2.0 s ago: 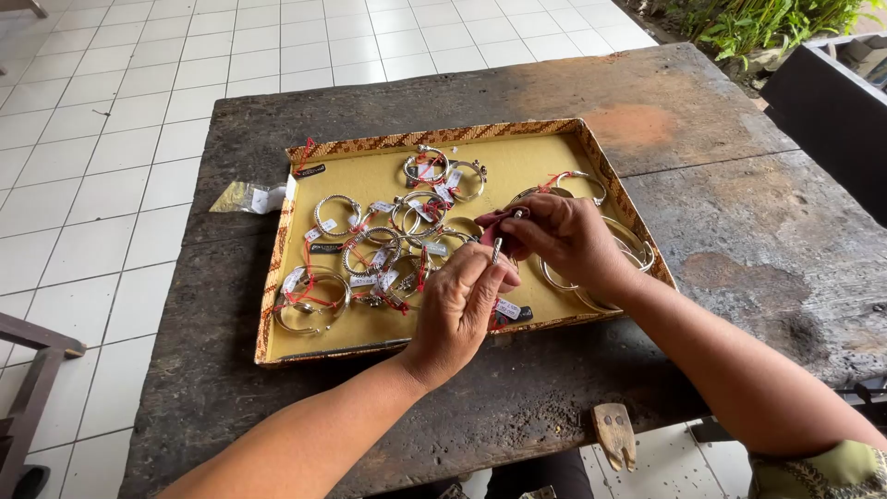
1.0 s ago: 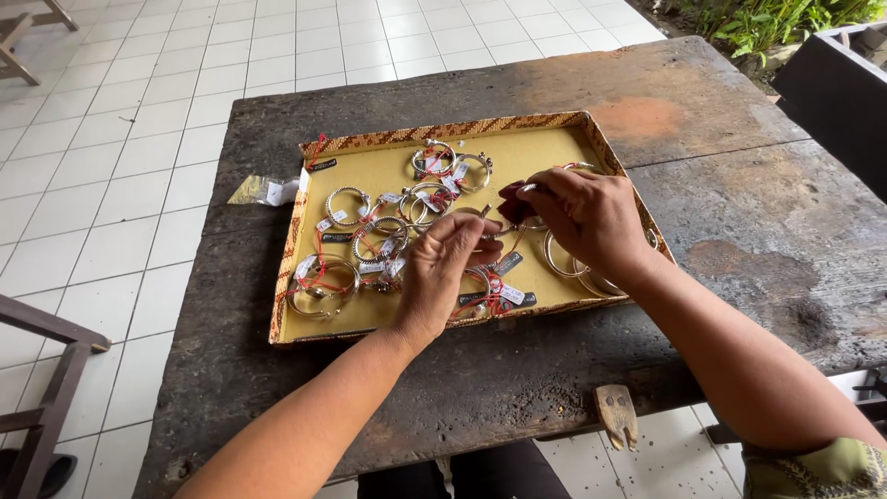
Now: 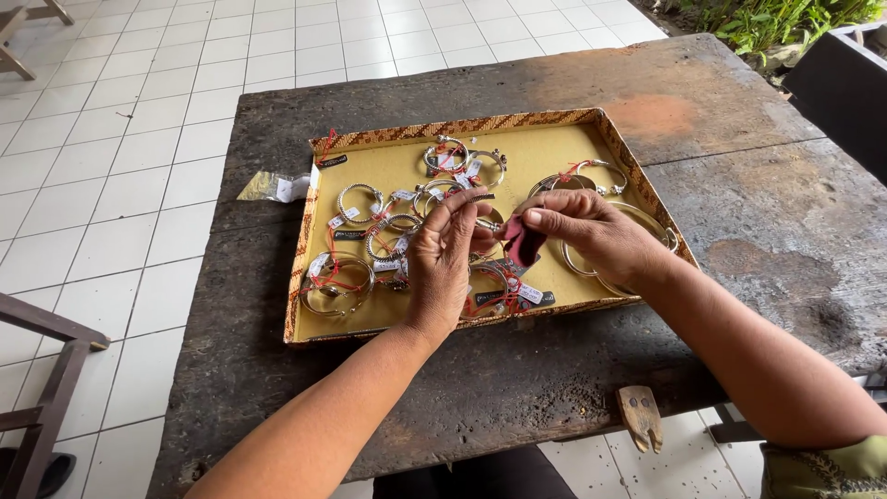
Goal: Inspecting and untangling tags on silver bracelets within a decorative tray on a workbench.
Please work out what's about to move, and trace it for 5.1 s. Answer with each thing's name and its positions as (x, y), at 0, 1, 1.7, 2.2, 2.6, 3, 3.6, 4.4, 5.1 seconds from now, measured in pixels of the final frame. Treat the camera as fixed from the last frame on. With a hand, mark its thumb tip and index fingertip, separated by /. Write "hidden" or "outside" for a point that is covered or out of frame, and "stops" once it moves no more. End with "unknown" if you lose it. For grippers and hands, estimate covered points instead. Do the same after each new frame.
twisted silver cuff bracelet: (485, 215) (513, 246) (523, 251) (511, 257) (526, 251) (529, 237) (521, 241) (525, 226) (511, 227)
maroon polishing cloth: (523, 240) (516, 214) (517, 252) (518, 243) (526, 225) (513, 239) (527, 230) (517, 239) (505, 225)
left hand: (473, 205)/(485, 192) (491, 217)/(511, 224) (515, 249)/(526, 206) (521, 255)/(531, 235) (532, 257)/(536, 245) (527, 246)/(526, 237) (522, 254)/(532, 236) (512, 229)/(519, 197) (518, 228)/(512, 198)
right hand: (524, 215)/(509, 234) (513, 200)/(517, 191) (501, 237)/(517, 231) (508, 226)/(512, 200) (531, 210)/(535, 200) (506, 235)/(511, 215) (533, 209)/(539, 189) (513, 223)/(526, 216) (523, 226)/(516, 224)

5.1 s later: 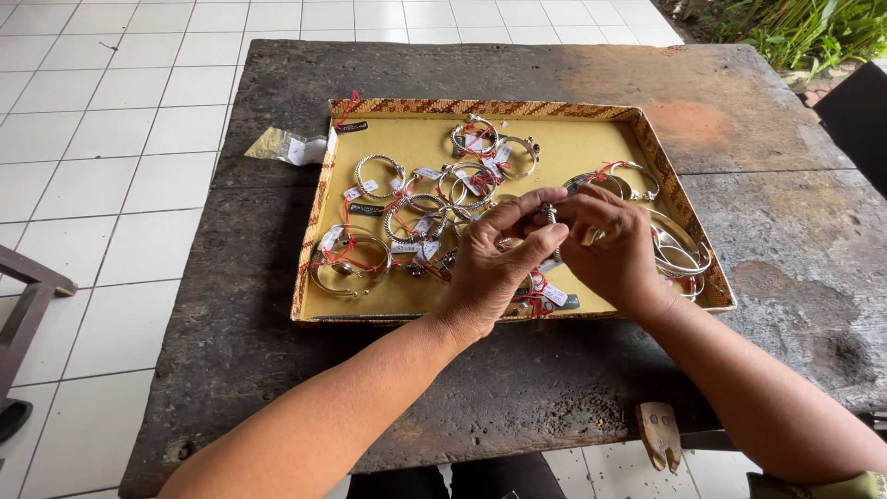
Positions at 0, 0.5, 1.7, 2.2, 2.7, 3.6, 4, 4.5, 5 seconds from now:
twisted silver cuff bracelet: (550, 226) (530, 210) (545, 194) (537, 231) (544, 229) (484, 232) (520, 237) (533, 245) (531, 251)
maroon polishing cloth: (541, 222) (551, 280) (572, 201) (554, 222) (571, 214) (540, 221) (527, 224) (551, 242) (545, 215)
left hand: (566, 229)/(558, 195) (545, 216)/(542, 164) (531, 196)/(553, 207) (535, 208)/(547, 208) (557, 234)/(563, 214) (498, 243)/(501, 249) (510, 252)/(518, 250) (504, 252)/(519, 255) (496, 236)/(511, 260)
right hand: (560, 225)/(554, 223) (536, 284)/(540, 278) (578, 196)/(570, 190) (573, 215)/(554, 190) (581, 214)/(584, 196) (512, 246)/(471, 212) (532, 224)/(522, 199) (550, 229)/(547, 255) (555, 197)/(529, 215)

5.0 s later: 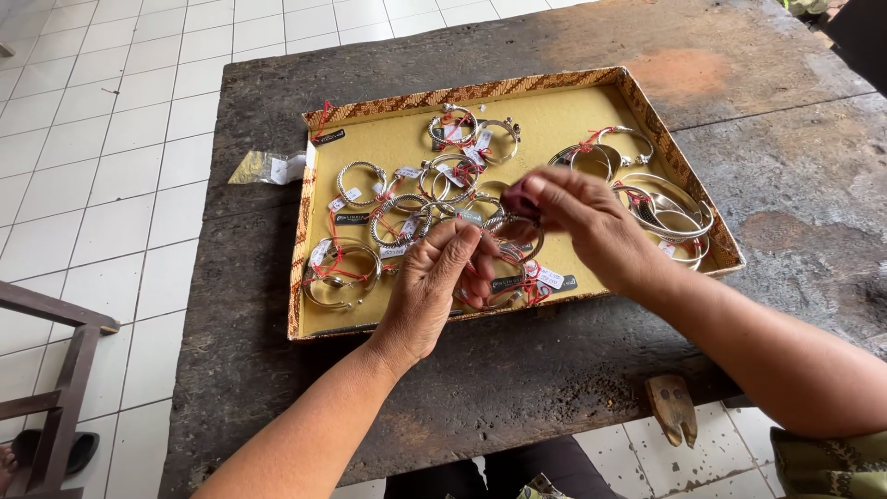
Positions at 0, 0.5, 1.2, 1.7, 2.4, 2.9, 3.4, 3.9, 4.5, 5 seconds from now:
twisted silver cuff bracelet: (513, 240) (502, 249) (498, 247) (485, 234) (501, 238) (502, 233) (498, 248) (510, 246) (494, 243) (491, 234)
maroon polishing cloth: (523, 201) (505, 247) (500, 251) (509, 226) (519, 247) (530, 202) (501, 243) (507, 225) (503, 216) (525, 178)
left hand: (474, 230)/(496, 251) (492, 243)/(503, 271) (486, 239)/(500, 261) (465, 228)/(484, 251) (481, 238)/(490, 260) (460, 231)/(478, 250) (487, 246)/(493, 226) (497, 252)/(498, 232) (481, 245)/(485, 236) (472, 239)/(474, 227)
right hand: (529, 181)/(508, 203) (500, 243)/(500, 233) (499, 235)/(508, 245) (504, 217)/(481, 184) (511, 211)/(503, 244) (537, 168)/(500, 172) (496, 242)/(519, 248) (512, 184)/(506, 235) (506, 225)/(511, 227) (536, 167)/(511, 188)

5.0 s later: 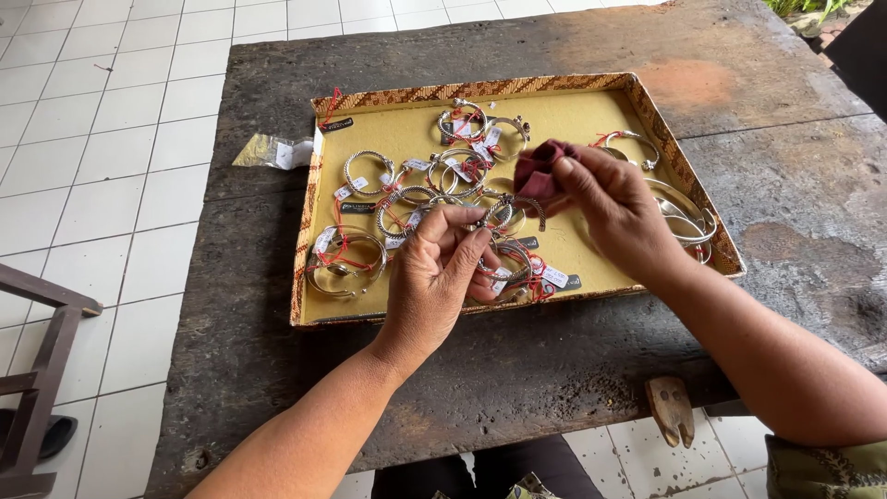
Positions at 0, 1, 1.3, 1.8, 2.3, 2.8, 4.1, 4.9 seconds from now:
twisted silver cuff bracelet: (504, 227) (507, 237) (512, 239) (517, 243) (473, 204) (478, 228) (492, 209) (516, 242)
maroon polishing cloth: (542, 173) (527, 224) (540, 191) (534, 210) (525, 208) (532, 225) (524, 199) (528, 216)
left hand: (486, 232)/(487, 220) (507, 245)/(511, 250) (499, 236)/(510, 251) (501, 239)/(505, 246) (471, 213)/(481, 217) (518, 267)/(521, 242) (503, 244)/(506, 233) (524, 278)/(523, 285)
right hand: (554, 163)/(526, 183) (514, 231)/(521, 239) (550, 173)/(523, 202) (528, 210)/(528, 247) (520, 213)/(491, 240) (525, 231)/(524, 274) (539, 196)/(490, 193) (518, 223)/(511, 234)

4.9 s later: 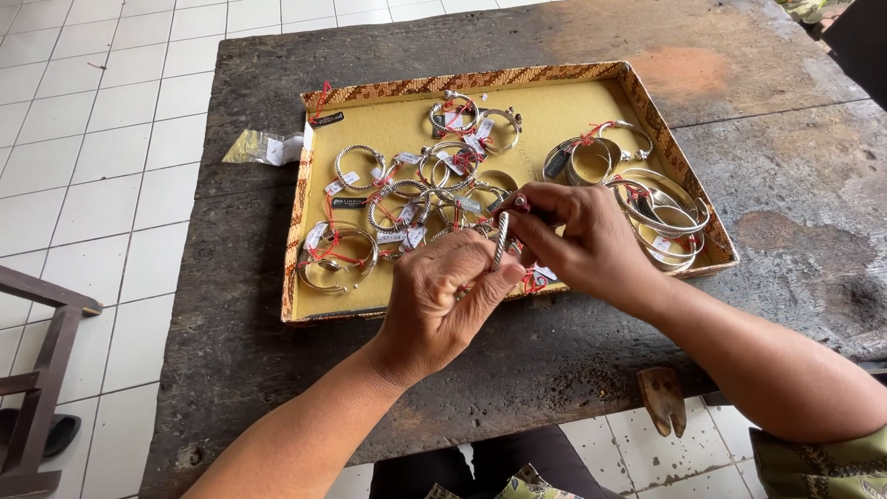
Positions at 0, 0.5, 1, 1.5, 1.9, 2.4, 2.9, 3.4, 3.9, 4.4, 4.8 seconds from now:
twisted silver cuff bracelet: (504, 234) (476, 216) (487, 215) (508, 229) (525, 241) (473, 215) (494, 213) (515, 238) (485, 210) (498, 217) (479, 215)
maroon polishing cloth: (517, 208) (534, 189) (530, 181) (507, 198) (510, 206) (539, 182) (501, 220) (513, 211) (556, 161) (512, 207) (513, 206)
left hand: (513, 271)/(512, 278) (453, 206)/(481, 235) (459, 215)/(492, 219) (521, 253)/(534, 261) (538, 276)/(529, 292) (439, 205)/(473, 236) (485, 246)/(501, 270) (527, 263)/(529, 299) (458, 223)/(487, 263) (488, 243)/(501, 284) (445, 210)/(471, 260)
right hand: (507, 216)/(500, 227) (530, 202)/(524, 237) (522, 192)/(520, 222) (503, 195)/(497, 220) (495, 212)/(492, 216) (524, 188)/(507, 195) (508, 200)/(463, 210) (503, 212)/(493, 212) (551, 147)/(518, 154) (489, 220)/(474, 228) (500, 213)/(498, 210)

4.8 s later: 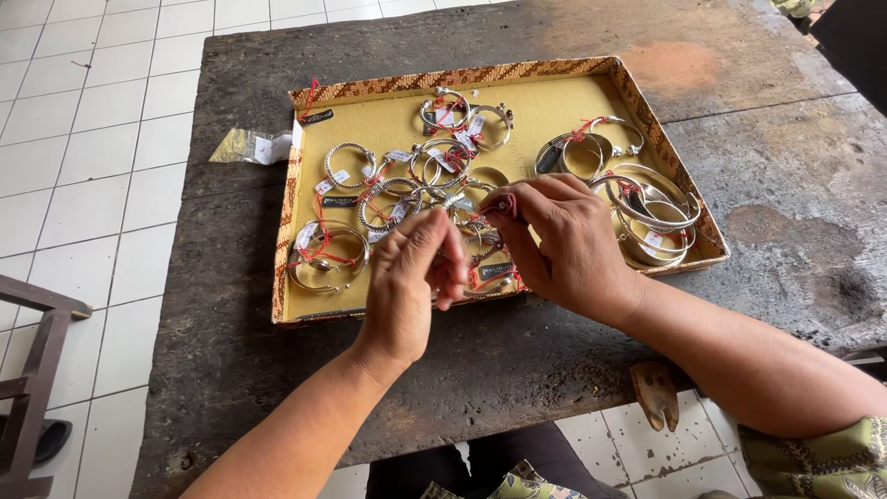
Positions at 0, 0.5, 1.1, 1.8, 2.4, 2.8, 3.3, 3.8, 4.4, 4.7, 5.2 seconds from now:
twisted silver cuff bracelet: (468, 215) (482, 219) (469, 211) (477, 221) (484, 228) (484, 223) (429, 242) (471, 261) (481, 256) (471, 258) (491, 254)
maroon polishing cloth: (503, 205) (513, 195) (512, 201) (508, 206) (515, 220) (497, 234) (480, 216) (488, 218) stops
left hand: (434, 210)/(461, 261) (460, 231)/(477, 276) (432, 214)/(458, 256) (461, 224)/(480, 278) (465, 232)/(476, 262) (471, 227)/(477, 213) (442, 200)/(467, 207) (478, 228)/(501, 229) (479, 242)/(497, 247) (481, 249)/(504, 244) (474, 241)/(498, 250)
right hand: (490, 212)/(487, 209) (498, 197)/(486, 242) (501, 194)/(482, 228) (494, 211)/(491, 219) (495, 209)/(496, 251) (495, 212)/(478, 255) (487, 222)/(477, 226) (487, 222)/(489, 206) (473, 229)/(477, 212) (497, 213)/(487, 212) (476, 227)/(481, 211)

